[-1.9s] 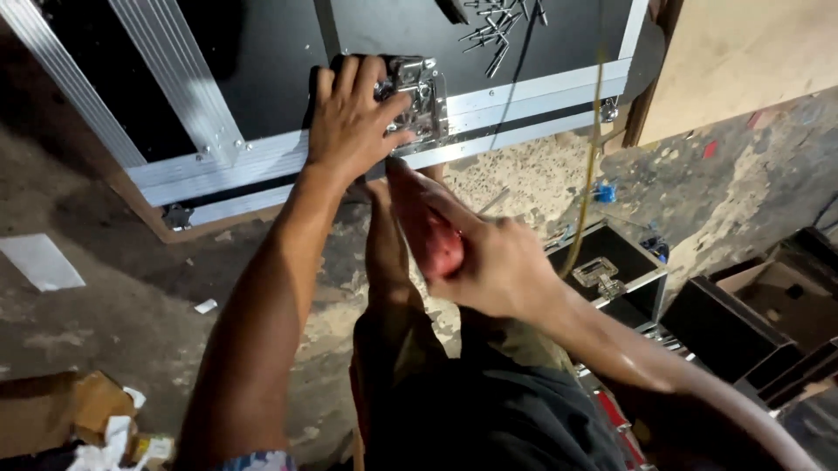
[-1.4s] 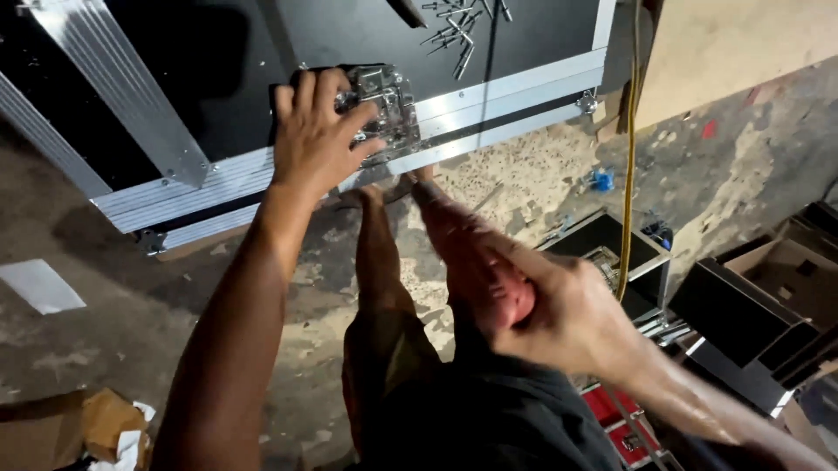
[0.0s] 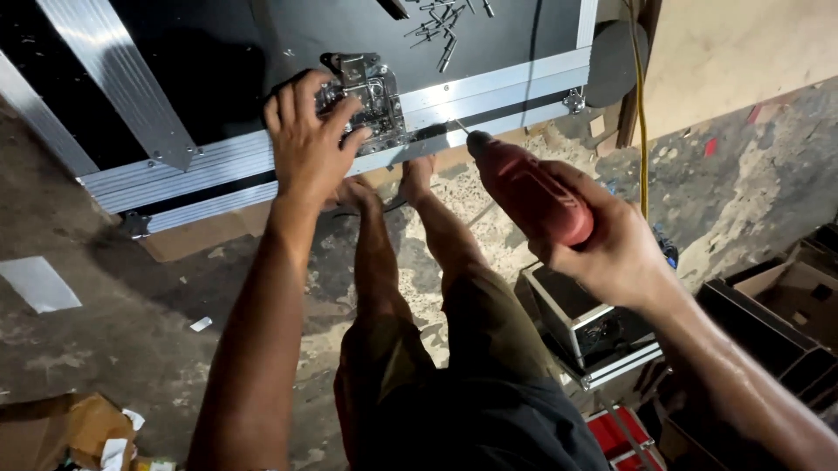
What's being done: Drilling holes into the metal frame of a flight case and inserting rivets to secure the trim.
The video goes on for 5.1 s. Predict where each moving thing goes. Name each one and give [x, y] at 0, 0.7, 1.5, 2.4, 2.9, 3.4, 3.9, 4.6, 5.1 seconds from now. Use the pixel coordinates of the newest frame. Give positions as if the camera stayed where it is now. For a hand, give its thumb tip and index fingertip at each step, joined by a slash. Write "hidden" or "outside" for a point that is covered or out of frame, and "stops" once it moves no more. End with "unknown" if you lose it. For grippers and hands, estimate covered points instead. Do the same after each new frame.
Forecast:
red electric drill: [528, 191] [531, 174] [541, 174] [532, 172] [526, 167] [512, 159] [516, 168] [288, 274] [330, 256]
left hand: [368, 131]/[353, 106] [369, 130]/[355, 111] [370, 126]/[354, 111] [374, 122]/[355, 110] [374, 121]/[357, 111] [368, 122]/[357, 112] [369, 124]/[355, 111] [276, 232]/[308, 216] [299, 200]/[291, 186]
right hand: [534, 249]/[545, 168] [542, 233]/[545, 150] [550, 232]/[549, 155] [537, 233]/[546, 157] [528, 230]/[534, 151] [508, 215]/[518, 152] [518, 225]/[529, 149] [291, 352]/[298, 240] [323, 342]/[355, 235]

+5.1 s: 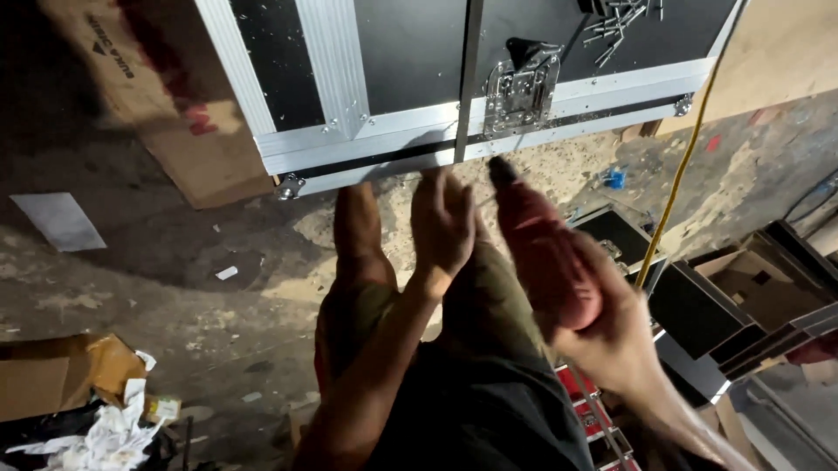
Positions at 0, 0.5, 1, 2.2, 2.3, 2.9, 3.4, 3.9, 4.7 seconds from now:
red electric drill: [543, 249] [581, 250] [534, 229] [542, 231] [552, 230] [553, 227] [558, 228] [534, 231] [549, 273]
black strap: [469, 79] [465, 78] [423, 77] stops
left hand: [472, 186]/[455, 169] [473, 177]/[464, 156] [423, 198]/[413, 156] [566, 288]/[569, 222] [554, 274]/[575, 199] [560, 248]/[574, 198] [562, 246]/[580, 196] [553, 258]/[556, 201] [550, 308]/[573, 245]
right hand: [540, 323]/[569, 232] [578, 312]/[602, 236] [529, 298]/[543, 217] [514, 291]/[537, 199] [529, 289]/[554, 197] [536, 284]/[558, 196] [541, 273]/[552, 199] [524, 276]/[536, 195] [530, 318]/[543, 247]

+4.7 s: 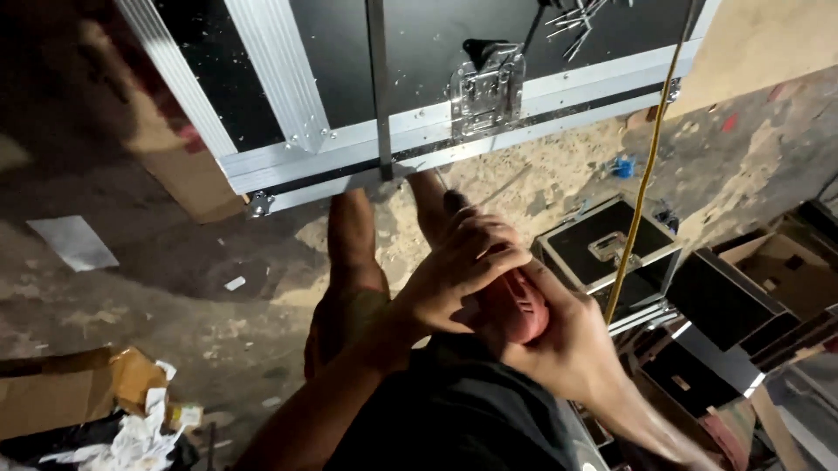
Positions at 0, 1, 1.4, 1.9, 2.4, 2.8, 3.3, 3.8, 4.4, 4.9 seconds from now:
red electric drill: [505, 288] [505, 263] [503, 262] [486, 264] [487, 264] [632, 239] [669, 211] [672, 209] [665, 207] [633, 198]
left hand: [505, 325]/[528, 258] [509, 307]/[524, 233] [506, 304]/[522, 232] [496, 327]/[513, 229] [501, 340]/[514, 252] [648, 273]/[668, 208] [656, 242]/[710, 179] [669, 257]/[706, 177] [667, 257]/[696, 177] [647, 234]/[648, 166]
right hand: [488, 335]/[503, 260] [487, 313]/[499, 238] [486, 316]/[495, 237] [471, 312]/[483, 227] [471, 317]/[478, 244] [617, 290]/[629, 211] [663, 253]/[668, 188] [666, 251]/[670, 184] [655, 244]/[662, 175] [609, 235]/[623, 170]

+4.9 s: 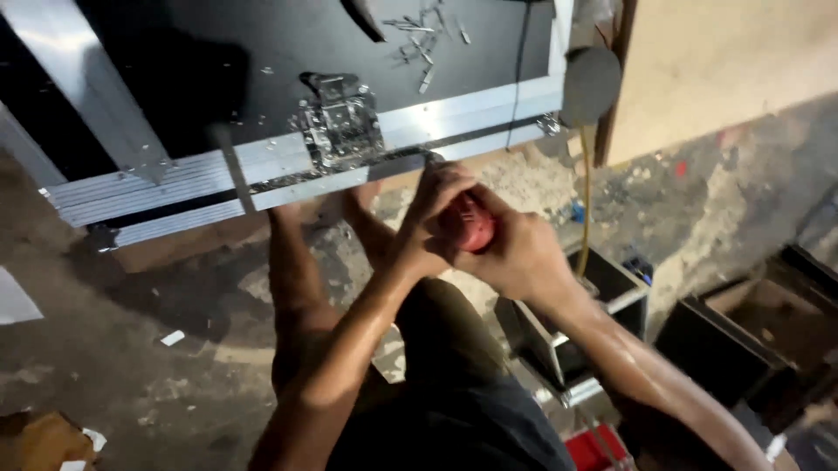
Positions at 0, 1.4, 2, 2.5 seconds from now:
red electric drill: [462, 215] [323, 254] stops
left hand: [472, 251]/[475, 182] [29, 112]/outside [44, 99]/outside [39, 93]/outside
right hand: [441, 254]/[458, 188] [317, 279]/[341, 257] stops

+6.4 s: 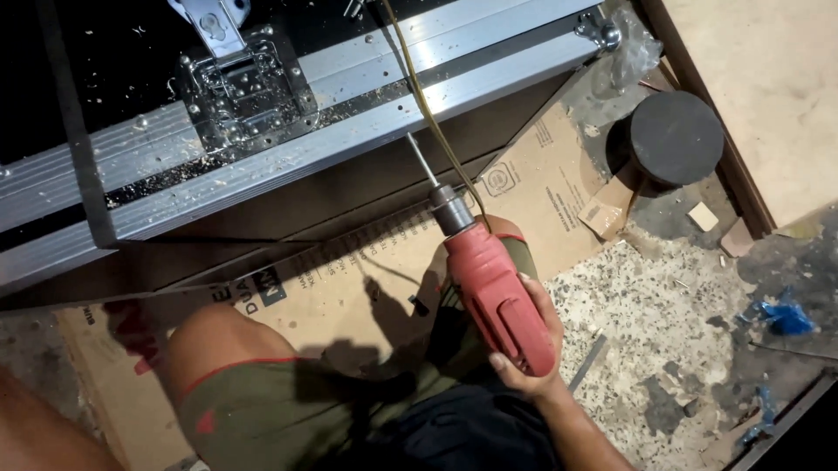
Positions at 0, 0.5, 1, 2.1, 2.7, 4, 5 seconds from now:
red electric drill: [495, 290] [471, 285] [480, 282] outside outside stops
right hand: [494, 360]/[525, 282] [456, 347]/[494, 275] [478, 345]/[515, 273] outside outside [392, 65]/[389, 71] outside

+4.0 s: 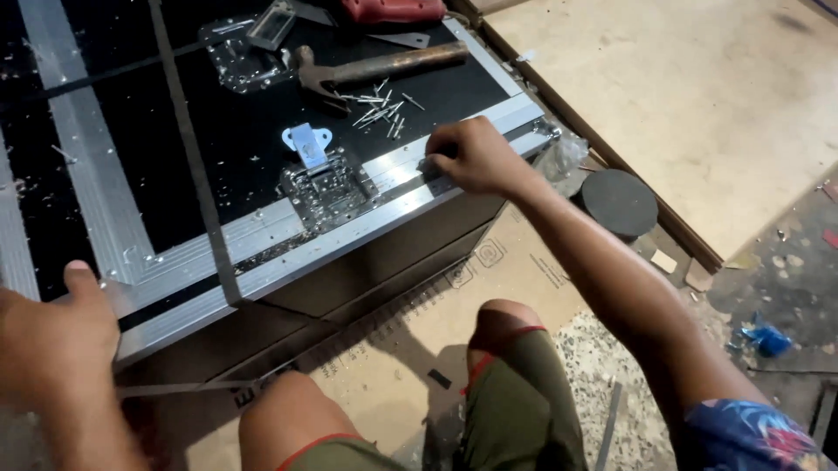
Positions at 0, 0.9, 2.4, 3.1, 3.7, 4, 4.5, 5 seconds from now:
silver blind rivet: hidden hidden hidden [344, 334] [254, 304] [256, 286] [258, 264] [260, 241]
silver blind rivet: hidden hidden hidden [350, 320] [433, 232] [436, 245] [381, 252] [279, 239]
left hand: [77, 268]/[15, 301] [91, 264]/outside unknown
right hand: [431, 160]/[428, 165] [417, 109]/[413, 112] [355, 179]/[353, 180] [360, 347]/[354, 337] [433, 248]/[433, 243] [439, 264]/[436, 258] [383, 269]/[386, 264] [279, 235]/[290, 257]

